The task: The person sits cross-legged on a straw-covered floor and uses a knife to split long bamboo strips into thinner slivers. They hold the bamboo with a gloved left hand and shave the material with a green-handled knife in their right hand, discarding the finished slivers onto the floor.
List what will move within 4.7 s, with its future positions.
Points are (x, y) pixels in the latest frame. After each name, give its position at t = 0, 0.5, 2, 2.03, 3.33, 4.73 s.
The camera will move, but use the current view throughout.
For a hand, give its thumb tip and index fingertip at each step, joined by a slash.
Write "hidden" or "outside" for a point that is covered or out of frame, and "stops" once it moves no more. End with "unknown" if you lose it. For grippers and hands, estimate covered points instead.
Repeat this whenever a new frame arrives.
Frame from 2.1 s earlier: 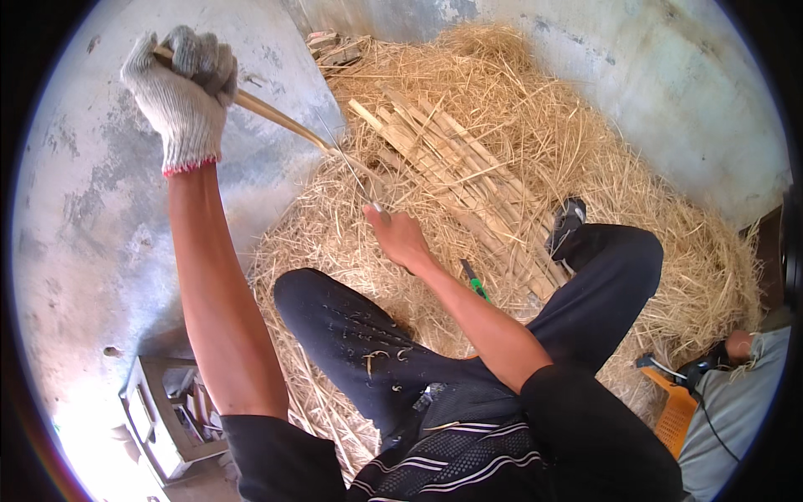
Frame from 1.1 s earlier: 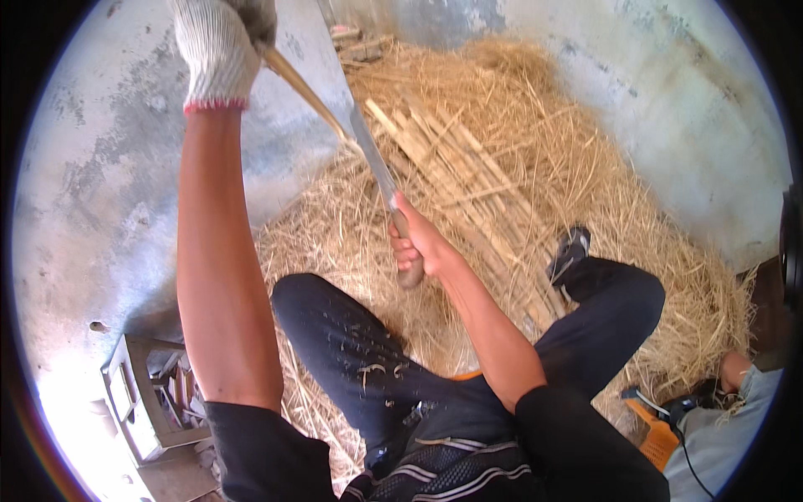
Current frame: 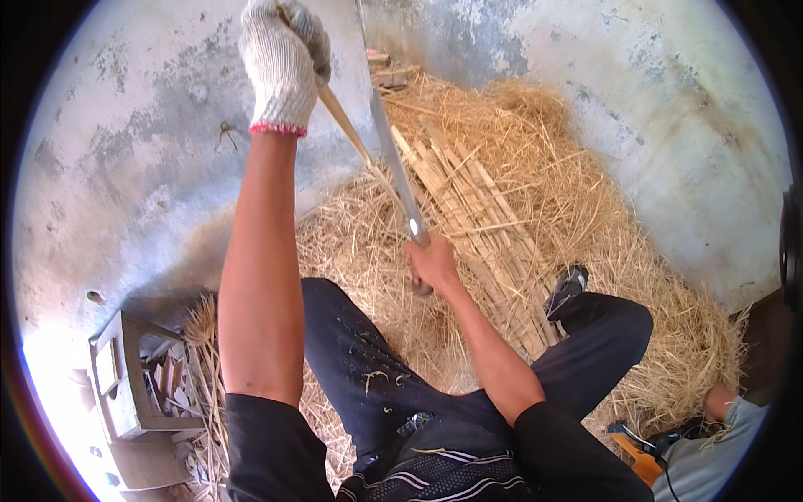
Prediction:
long bamboo strip: (364, 154) (349, 154) (348, 165) (346, 164) (361, 160) (373, 146)
large wooden-handled knife: (403, 188) (428, 261) (371, 212) (367, 214) (403, 218) (412, 241)
left hand: outside/(289, 32) (232, 12)/(244, 53) (204, 43)/(220, 70) (200, 47)/(216, 74) (218, 38)/(228, 64) (249, 4)/(270, 22)
right hand: (406, 245)/(412, 252) (440, 294)/(444, 294) (376, 230)/(384, 238) (372, 231)/(380, 240) (402, 234)/(405, 254) (416, 255)/(425, 263)

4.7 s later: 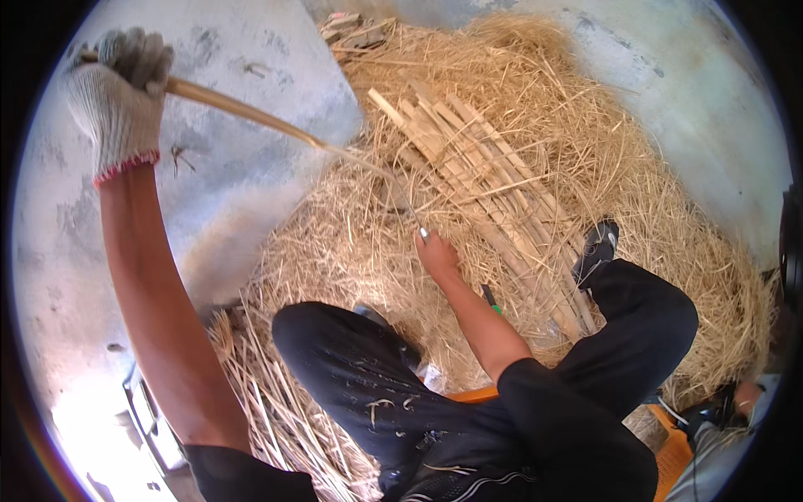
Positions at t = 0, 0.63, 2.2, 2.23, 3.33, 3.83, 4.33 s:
large wooden-handled knife: (414, 216) (405, 207) (424, 215) (431, 211) (413, 212) (418, 222) (429, 218)
left hand: (96, 51)/(115, 59) (92, 52)/(121, 40) (119, 32)/(134, 52) (126, 26)/(141, 49) (97, 60)/(107, 75) (99, 60)/(115, 57) (90, 92)/(113, 85)

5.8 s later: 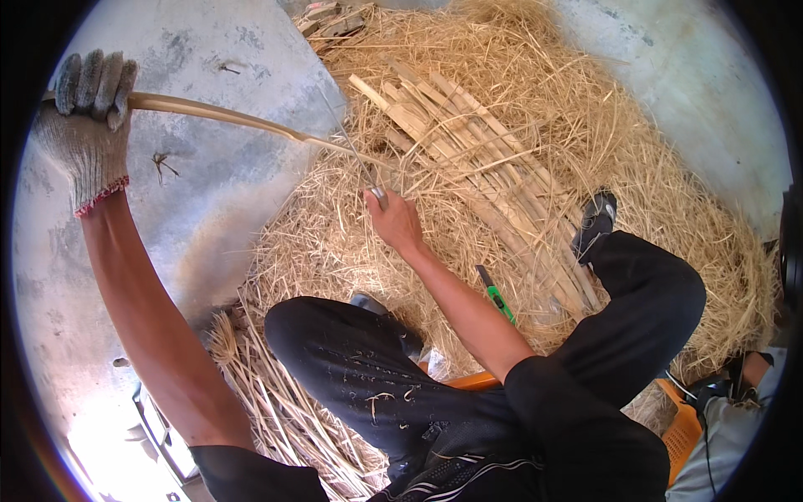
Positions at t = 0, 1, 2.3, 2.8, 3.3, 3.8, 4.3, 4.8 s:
long bamboo strip: (286, 132) (281, 136) (279, 132) (222, 179) (257, 220) (268, 229) (245, 246) (217, 313)
large wooden-handled knife: (364, 168) (388, 181) (312, 134) (302, 99) (526, 201) (710, 187) (695, 241) (673, 289)
right hand: (374, 195)/(382, 213) (390, 206)/(402, 217) (332, 188)/(354, 212) (347, 146)/(366, 186) (506, 194)/(508, 226) (664, 155)/(674, 174) (676, 259)/(677, 258) (643, 183)/(645, 171)

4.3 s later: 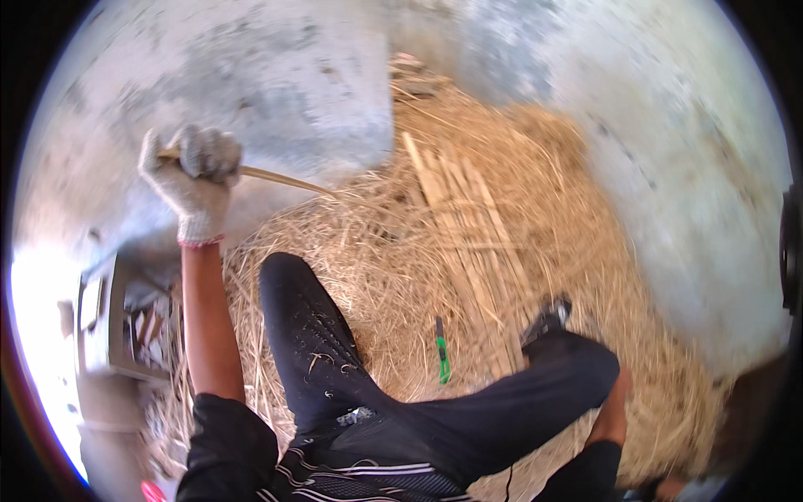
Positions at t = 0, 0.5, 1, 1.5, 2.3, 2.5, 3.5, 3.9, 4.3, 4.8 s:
long bamboo strip: (311, 187) (297, 196) (304, 186) (290, 192) (326, 237) (323, 244) (260, 276) (249, 294) (272, 305) (278, 307)
large wooden-handled knife: (596, 291) (580, 326) stops
green utility knife: (442, 350) (442, 350) (442, 350) (442, 350) (442, 350) (442, 350) (401, 251) (265, 334) (255, 384) (265, 374)
left hand: (154, 126)/(184, 176) (113, 122)/(165, 159) (66, 272)/(80, 294) (113, 295)/(130, 293) (127, 314)/(133, 290) (139, 307)/(144, 284) (175, 302)/(173, 273) (194, 319)/(176, 304) (219, 347)/(198, 331) (237, 356)/(212, 339)
right hand: (616, 373)/(617, 373) (593, 290)/(598, 282) (463, 186)/(458, 181) (483, 112)/(553, 91) (442, 219)/(448, 213) (438, 320)/(439, 326) (402, 247)/(399, 251) (286, 351)/(288, 322) (268, 404)/(265, 368) (268, 398)/(269, 365)

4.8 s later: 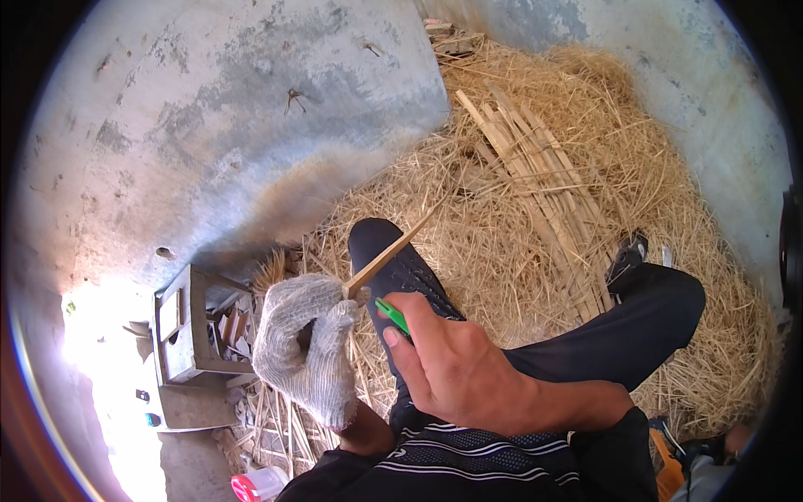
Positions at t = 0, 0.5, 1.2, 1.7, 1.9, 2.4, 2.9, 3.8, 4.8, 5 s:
long bamboo strip: (395, 247) (391, 246) (399, 242) (375, 239) (372, 242) (376, 241) (381, 242) (375, 233) (393, 227) (394, 226)
green utility knife: (391, 314) (416, 270) (404, 259) (461, 213) (481, 191) (404, 287) (411, 266) (427, 269) (434, 232) (445, 223)
left hand: (355, 305)/(328, 291) (351, 298)/(324, 289) (348, 300)/(329, 293) (310, 299)/(292, 290) (317, 299)/(301, 290) (330, 293)/(312, 283) (329, 293)/(314, 283) (304, 288)/(290, 274) (300, 284)/(289, 264) (308, 272)/(299, 255)
right hand: (390, 343)/(390, 308) (418, 291)/(426, 278) (416, 276)/(421, 270) (461, 234)/(469, 228) (475, 211)/(477, 215) (405, 315)/(403, 264) (411, 291)/(431, 287) (440, 287)/(452, 278) (440, 252)/(448, 247) (456, 243)/(462, 240)

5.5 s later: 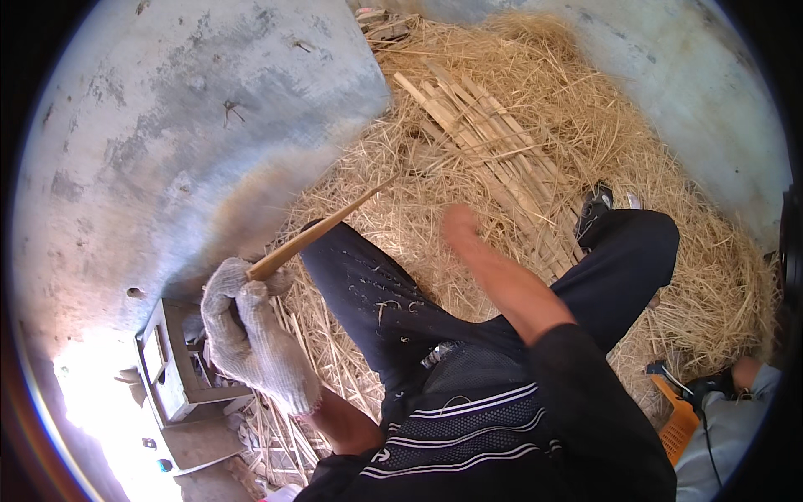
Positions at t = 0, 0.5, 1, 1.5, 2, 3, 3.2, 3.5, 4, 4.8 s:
long bamboo strip: (329, 223) (301, 244) (310, 242) (315, 238) (304, 241) (301, 249) (307, 249) (306, 250) (303, 261) (311, 261)
green utility knife: (368, 219) (333, 232) (310, 285) (392, 225) (329, 255) (312, 306) (313, 320) (316, 315) (319, 288) (359, 266)
left hand: (252, 292)/(240, 277) (245, 308)/(234, 299) (246, 309)/(231, 296) (229, 310)/(216, 290) (223, 319)/(211, 299) (245, 313)/(234, 304) (255, 307)/(248, 301) (255, 307)/(249, 302) (249, 303)/(245, 291) (264, 313)/(259, 308)
right hand: (450, 228)/(457, 227) (349, 245)/(360, 241) (334, 288)/(349, 280) (408, 254)/(412, 253) (351, 252)/(362, 245) (330, 333)/(343, 320) (337, 323)/(352, 312) (335, 325)/(351, 314) (349, 297)/(359, 287) (359, 285)/(376, 278)

